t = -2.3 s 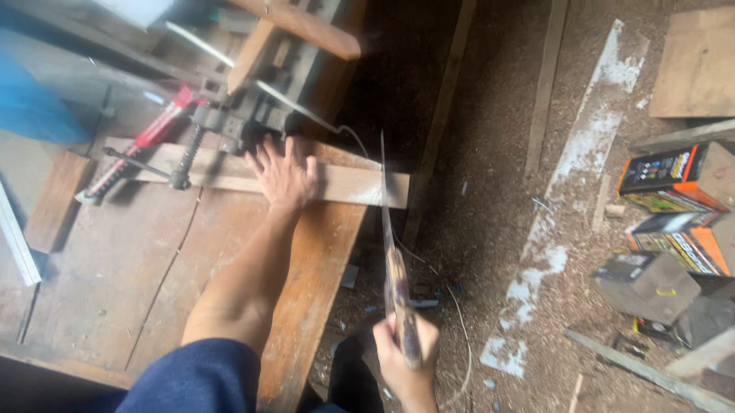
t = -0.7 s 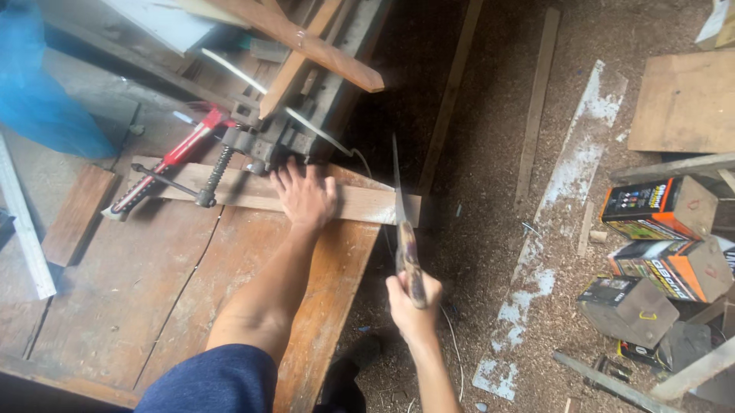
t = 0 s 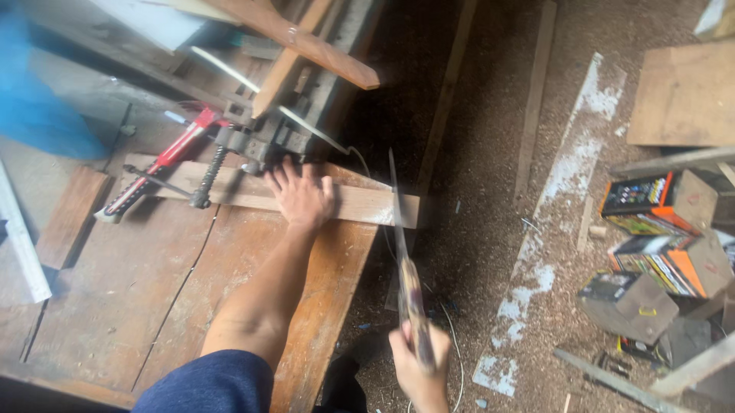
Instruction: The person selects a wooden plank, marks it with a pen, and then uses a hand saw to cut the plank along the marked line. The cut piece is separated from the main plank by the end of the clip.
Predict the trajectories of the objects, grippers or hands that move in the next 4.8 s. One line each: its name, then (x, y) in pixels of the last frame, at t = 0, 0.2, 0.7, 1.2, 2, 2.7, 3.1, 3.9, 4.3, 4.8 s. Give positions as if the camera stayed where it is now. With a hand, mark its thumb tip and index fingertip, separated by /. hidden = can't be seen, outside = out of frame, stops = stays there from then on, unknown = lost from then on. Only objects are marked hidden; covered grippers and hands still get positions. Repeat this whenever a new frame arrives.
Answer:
hand saw with wooden handle: (404, 257) (402, 213) (402, 217) (405, 229) (397, 238) (397, 260) (397, 262) (397, 254) (395, 221) (395, 220)
left hand: (327, 177)/(306, 165) (329, 181)/(308, 168) (328, 180)/(307, 165) (325, 176)/(303, 163) (319, 174)/(304, 168) (361, 196)/(343, 173) (382, 225)/(365, 173) (381, 217)/(366, 169) stops
right hand: (397, 318)/(400, 332) (391, 272)/(396, 284) (390, 275)/(394, 285) (390, 294)/(391, 306) (386, 312)/(389, 328) (382, 331)/(388, 343) (382, 338)/(384, 351) (390, 330)/(395, 344) (387, 289)/(393, 303) (387, 286)/(392, 300)

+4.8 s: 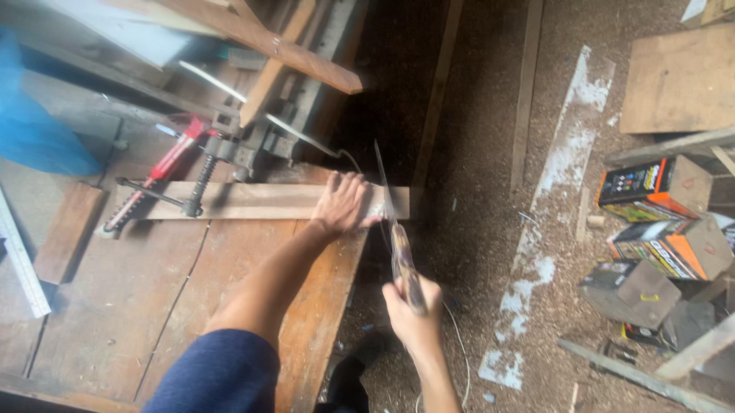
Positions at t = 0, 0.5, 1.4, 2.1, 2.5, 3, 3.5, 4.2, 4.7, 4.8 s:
hand saw with wooden handle: (395, 225) (400, 259) (402, 255) (394, 234) (395, 223) (400, 222) (398, 276) (399, 234) (392, 261) (398, 282)
right hand: (389, 290)/(395, 304) (400, 333)/(404, 344) (405, 319)/(410, 338) (388, 298)/(393, 314) (384, 282)/(391, 296) (394, 288)/(401, 300) (391, 334)/(398, 346) (391, 300)/(397, 310) (391, 332)/(395, 344) (392, 337)/(394, 347)

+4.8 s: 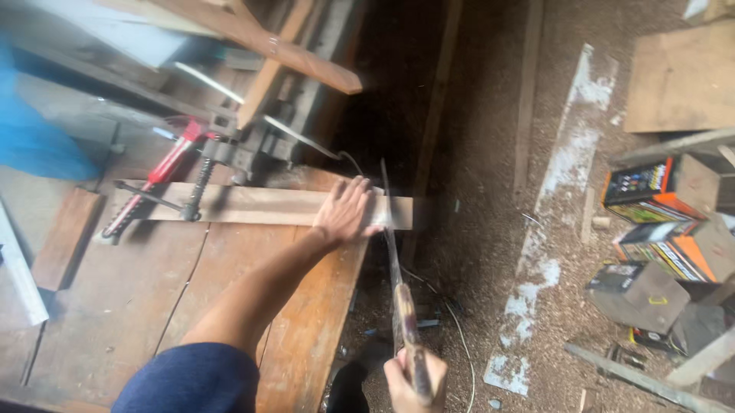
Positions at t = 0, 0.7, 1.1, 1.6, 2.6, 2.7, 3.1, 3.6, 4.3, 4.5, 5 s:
hand saw with wooden handle: (399, 281) (393, 247) (396, 251) (393, 201) (398, 280) (392, 251) (393, 253) (389, 188) (388, 188) (393, 234) (388, 246)
long pale wooden plank: (264, 206) (257, 198) (263, 202) (260, 201) (261, 200) (260, 191) (258, 202) stops
left hand: (380, 223)/(365, 179) (379, 221)/(363, 177) (382, 217)/(366, 176) (383, 223)/(366, 179) (382, 215)/(367, 172) (382, 215)/(368, 173) (379, 215)/(365, 174) (381, 217)/(363, 175) (380, 211)/(364, 170) (380, 209)/(366, 168) (375, 240)/(368, 195)
right hand: (392, 337)/(395, 346) (386, 316)/(393, 331) (389, 319)/(394, 336) (383, 252)/(388, 262) (391, 352)/(395, 360) (385, 326)/(392, 341) (384, 318)/(389, 333) (382, 245)/(387, 257) (380, 245)/(388, 258) (391, 305)/(398, 324) (374, 313)/(378, 327)

